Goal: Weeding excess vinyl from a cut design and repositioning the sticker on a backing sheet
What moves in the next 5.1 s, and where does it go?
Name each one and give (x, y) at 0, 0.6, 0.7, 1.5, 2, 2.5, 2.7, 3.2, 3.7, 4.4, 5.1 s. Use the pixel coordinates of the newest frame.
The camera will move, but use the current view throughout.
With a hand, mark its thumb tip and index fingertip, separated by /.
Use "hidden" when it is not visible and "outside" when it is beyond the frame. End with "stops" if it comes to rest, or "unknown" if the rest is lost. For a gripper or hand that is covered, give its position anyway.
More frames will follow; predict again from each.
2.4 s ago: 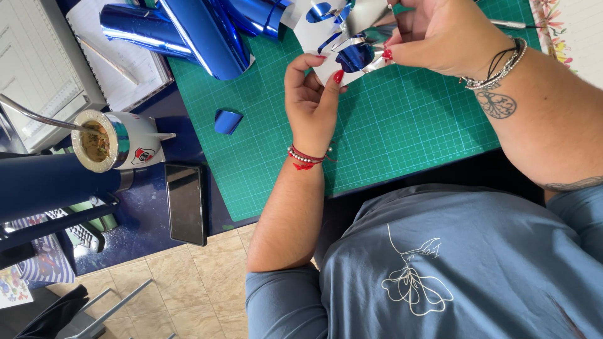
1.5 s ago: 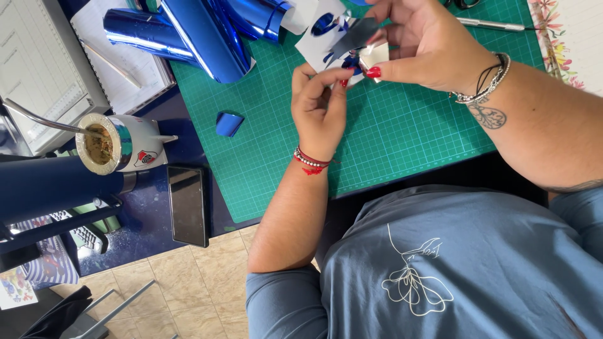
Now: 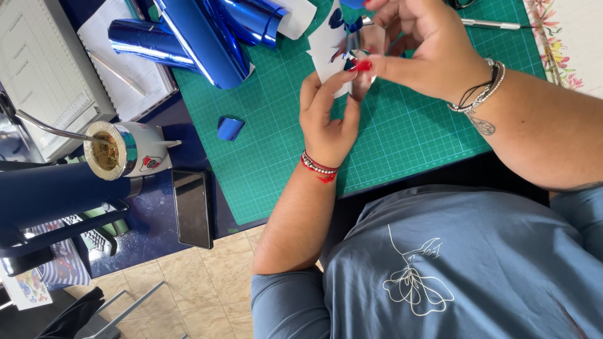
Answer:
white backing sheet with blue vinyl lettering: (334, 49) (330, 53) (338, 67) (347, 80) (344, 79) (343, 80) (342, 80) (343, 79) (355, 83) (374, 92) (370, 91)
crumpled blue and silver excess vinyl: (366, 52) (372, 67) (372, 63) (385, 81) (384, 75) (378, 73) (378, 73) (372, 67) (366, 71) (380, 75) (381, 76)
left hand: (351, 93)/(351, 75) (343, 86)/(305, 66) (349, 93)/(304, 58) (339, 83)/(335, 68) (334, 82)/(329, 67) (331, 81)/(327, 65) (330, 81)/(326, 65) (321, 87)/(319, 63) (319, 95)/(331, 49) (352, 93)/(347, 51) (342, 82)/(348, 54)
right hand: (365, 68)/(372, 15) (377, 45)/(354, 36) (381, 50)/(352, 49) (374, 58)/(356, 66) (374, 57)/(362, 62) (372, 58)/(366, 61) (369, 57)/(364, 60) (370, 50)/(368, 49) (364, 65)/(362, 69) (373, 57)/(370, 57) (379, 53)/(371, 61)

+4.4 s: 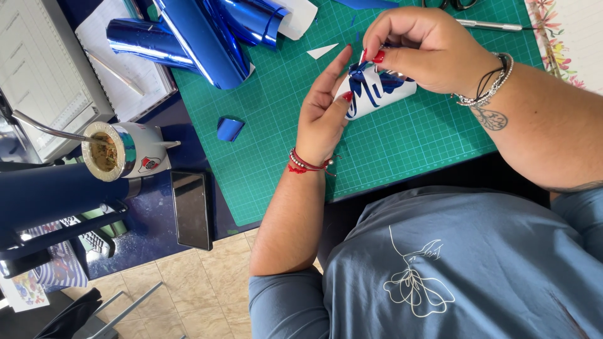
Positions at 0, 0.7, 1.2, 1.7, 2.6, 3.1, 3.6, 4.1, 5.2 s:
white backing sheet with blue vinyl lettering: (375, 92) (371, 91) (365, 85) (351, 85) (360, 95) (355, 94) (356, 93) (357, 97) (355, 100)
crumpled blue and silver excess vinyl: (381, 75) (382, 76) (391, 69) (391, 66) (372, 73) (372, 77) (380, 89) (379, 92) (377, 94)
left hand: (353, 93)/(347, 51) (343, 82)/(348, 54) (339, 83)/(346, 61) (347, 95)/(348, 71) (341, 92)/(322, 88) (345, 95)/(329, 84) (355, 95)/(345, 63) (350, 94)/(340, 63) (348, 93)/(337, 63)
right hand: (374, 57)/(371, 58) (379, 53)/(372, 61) (385, 55)/(377, 41) (359, 72)/(370, 69) (362, 88)/(365, 86) (359, 81)/(363, 77) (364, 75)/(368, 75) (362, 80)/(369, 79) (360, 80)/(368, 83)

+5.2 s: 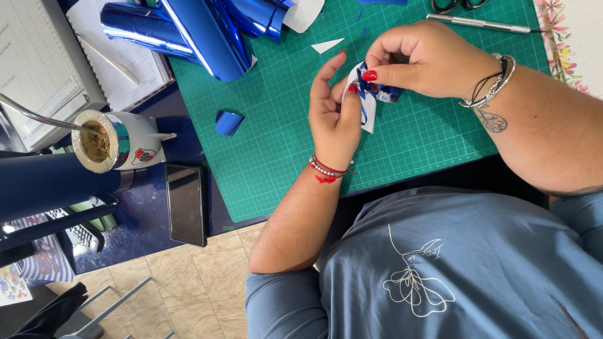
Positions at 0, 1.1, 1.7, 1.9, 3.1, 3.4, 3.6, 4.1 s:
white backing sheet with blue vinyl lettering: (362, 97) (359, 95) (365, 98) (363, 96) (353, 89) (354, 85) (357, 83) (352, 87)
crumpled blue and silver excess vinyl: (384, 91) (381, 85) (385, 89) (385, 89) (387, 72) (395, 64) (398, 62) (402, 60)
left hand: (355, 89)/(345, 58) (351, 82)/(341, 55) (364, 89)/(342, 51) (359, 89)/(337, 51) (342, 87)/(334, 47) (336, 88)/(330, 48) (335, 85)/(335, 51) (363, 86)/(348, 64)
right hand: (368, 76)/(375, 80) (376, 60)/(364, 67) (370, 75)/(368, 73) (368, 71)/(372, 70) (398, 55)/(393, 55) (407, 44)/(405, 42) (416, 42)/(411, 36) (429, 33)/(422, 34)

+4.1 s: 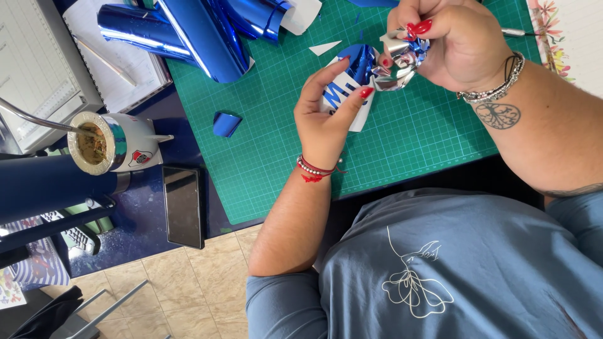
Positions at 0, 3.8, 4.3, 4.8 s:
white backing sheet with blue vinyl lettering: (349, 89) (259, 67) (261, 69) (269, 67)
left hand: (360, 87)/(345, 65) (263, 74)/(236, 57) (264, 73)/(238, 57) (271, 73)/(245, 57)

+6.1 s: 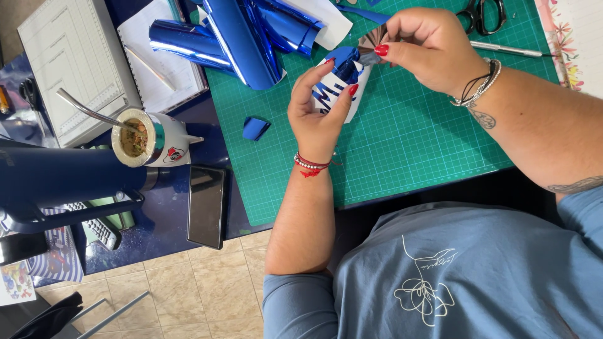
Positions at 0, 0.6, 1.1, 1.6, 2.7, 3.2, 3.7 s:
white backing sheet with blue vinyl lettering: (339, 85) (351, 85) (354, 83) (341, 80) (340, 84) (347, 85) (347, 84)
smaller blue excess vinyl piece: (362, 55) (376, 43) (375, 53) (362, 74) (371, 87) (372, 76) (372, 97)
left hand: (353, 88)/(330, 67) (361, 92)/(345, 70) (363, 92)/(348, 69) (350, 86)/(332, 72) (350, 90)/(327, 73) (357, 89)/(340, 71) (356, 86)/(336, 64)
right hand: (379, 49)/(384, 50) (386, 39)/(383, 46) (386, 51)/(388, 43) (382, 85)/(372, 87) (376, 80)/(392, 39) (368, 73)/(373, 64) (366, 81)/(369, 77)

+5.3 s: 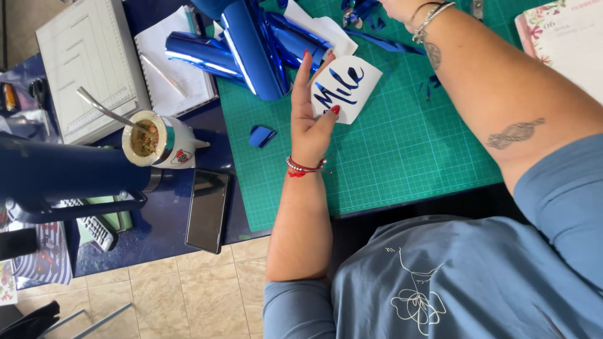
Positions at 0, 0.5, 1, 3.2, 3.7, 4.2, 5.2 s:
white backing sheet with blue vinyl lettering: (343, 88) (350, 88) (362, 96) (399, 140) stops
silver craft knife: hidden hidden hidden hidden (505, 100) (472, 147) (464, 152)
left hand: (339, 108)/(306, 56) (342, 110)/(313, 53) (352, 111)/(332, 58) (422, 180)/(410, 148) (423, 180)/(412, 151) (423, 179)/(411, 148) (424, 177)/(412, 146)

